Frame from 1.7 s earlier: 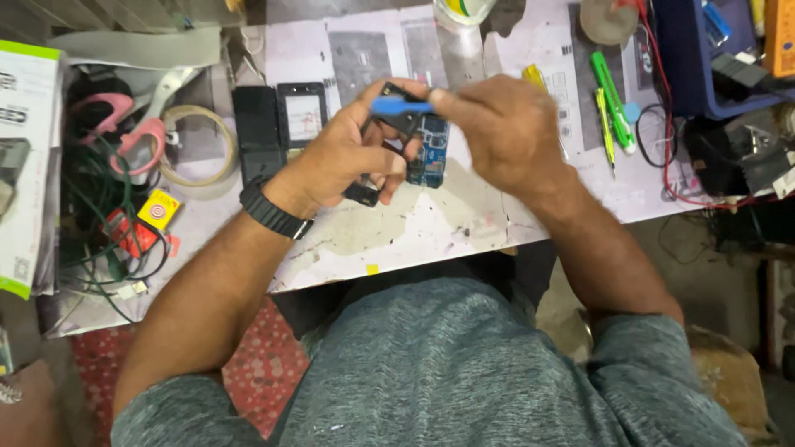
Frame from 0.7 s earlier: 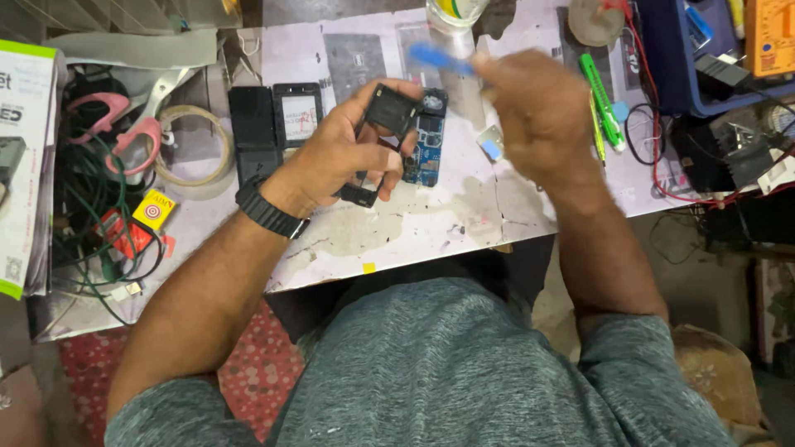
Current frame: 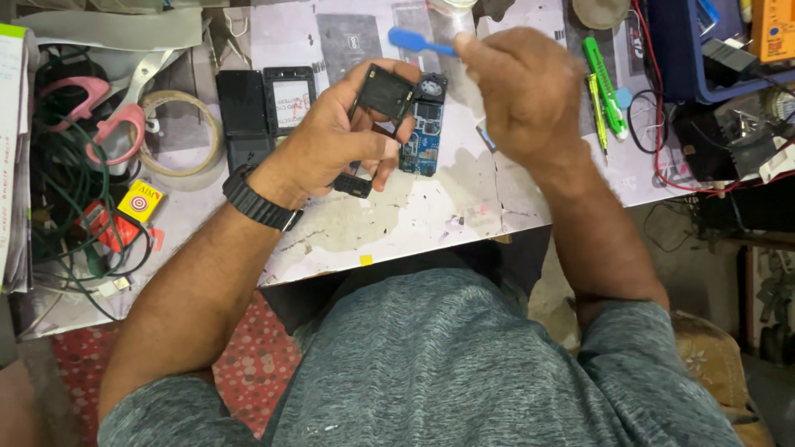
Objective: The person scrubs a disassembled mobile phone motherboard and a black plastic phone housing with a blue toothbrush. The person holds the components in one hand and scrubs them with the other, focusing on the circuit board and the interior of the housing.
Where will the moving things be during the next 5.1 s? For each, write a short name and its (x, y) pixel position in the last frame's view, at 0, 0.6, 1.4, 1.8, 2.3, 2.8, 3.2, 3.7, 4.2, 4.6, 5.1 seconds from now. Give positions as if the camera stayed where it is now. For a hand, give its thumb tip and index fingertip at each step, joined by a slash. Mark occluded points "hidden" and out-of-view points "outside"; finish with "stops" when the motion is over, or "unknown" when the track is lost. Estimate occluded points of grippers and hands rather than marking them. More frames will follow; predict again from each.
blue toothbrush: (437, 47) (432, 98) (395, 149) (401, 152) (382, 151) (396, 140) (407, 143) (391, 147) (394, 130) (389, 112) (370, 135)
black plastic phone housing frame: (370, 130) (367, 126) (361, 117) (351, 105) (343, 93) (339, 85) (352, 85) (337, 75) (319, 59) (303, 53) (306, 49)
left hand: (393, 151)/(415, 73) (390, 123)/(411, 73) (337, 52)/(390, 108) (315, 45)/(376, 86) (283, 20)/(357, 70) outside/(360, 56) outside/(368, 60) (258, 3)/(348, 76) outside/(344, 49) outside/(313, 8) outside/(328, 32)
right hand: (479, 67)/(455, 51) (484, 96)/(457, 89) (431, 155)/(411, 143) (442, 158)/(424, 145) (431, 154)/(410, 143) (442, 140)/(426, 129) (451, 145)/(430, 133) (446, 148)/(426, 138) (435, 159)/(418, 137) (422, 150)/(405, 125) (425, 149)/(403, 128)

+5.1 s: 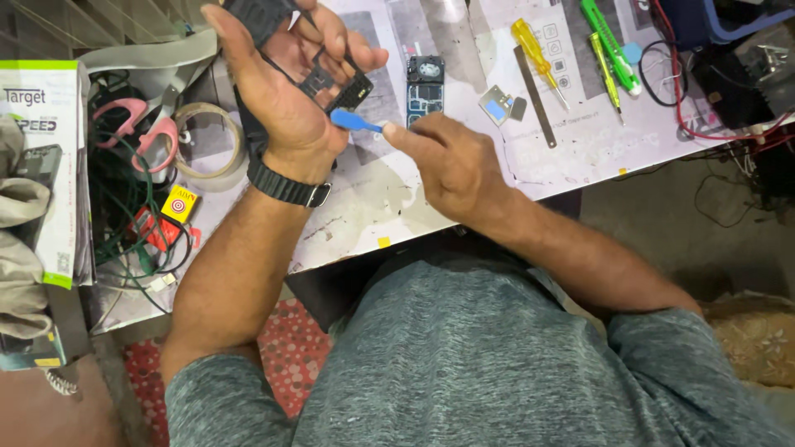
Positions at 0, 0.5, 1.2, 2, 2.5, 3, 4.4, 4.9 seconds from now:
blue toothbrush: (370, 125) (361, 111) (376, 78) (382, 92) (373, 126) (373, 115) (380, 84) (389, 80)
black plastic phone housing frame: (302, 52) (292, 49) (303, 45) (304, 35) (303, 42) (299, 44) (280, 41) (288, 37)
left hand: (191, 21)/(320, 34) (187, 17)/(312, 18) (205, 18)/(330, 6) outside/(322, 3) (220, 3)/(320, 16) (213, 0)/(319, 14) outside/(303, 1) outside
right hand: (426, 134)/(398, 113) (413, 133)/(386, 107) (411, 112)/(385, 84) (430, 126)/(406, 95) (429, 143)/(401, 119) (430, 137)/(406, 112) (425, 117)/(398, 95) (426, 117)/(402, 95)

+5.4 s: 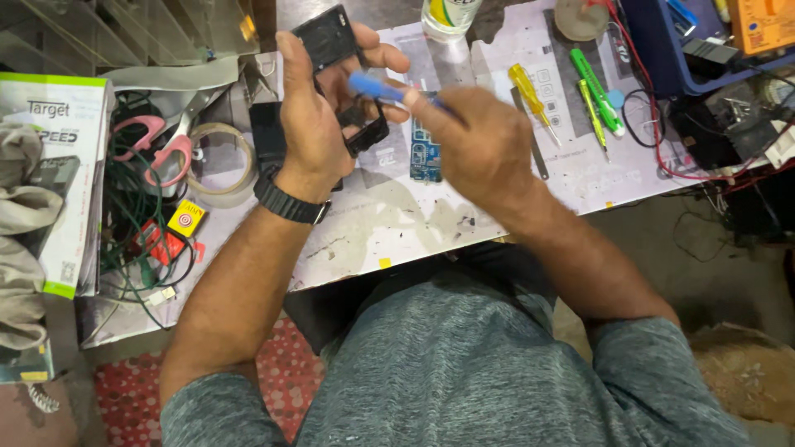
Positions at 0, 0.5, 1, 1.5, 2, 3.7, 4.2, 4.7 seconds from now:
blue toothbrush: (391, 92) (398, 63) (402, 52) (418, 69) (425, 70) (499, 121) (496, 130) hidden
black plastic phone housing frame: (343, 79) (380, 100) (393, 107) (384, 105) (382, 104) hidden (381, 144) (381, 144)
left hand: (269, 39)/(365, 40) (288, 40)/(411, 48) (301, 46)/(423, 69) (291, 43)/(415, 63) (326, 48)/(407, 65) unknown
right hand: (441, 106)/(414, 88) (423, 104)/(419, 72) (429, 91)/(422, 66) (458, 96)/(439, 70) (466, 99)/(450, 77) (491, 131)/(503, 113) (480, 131)/(489, 116) unknown

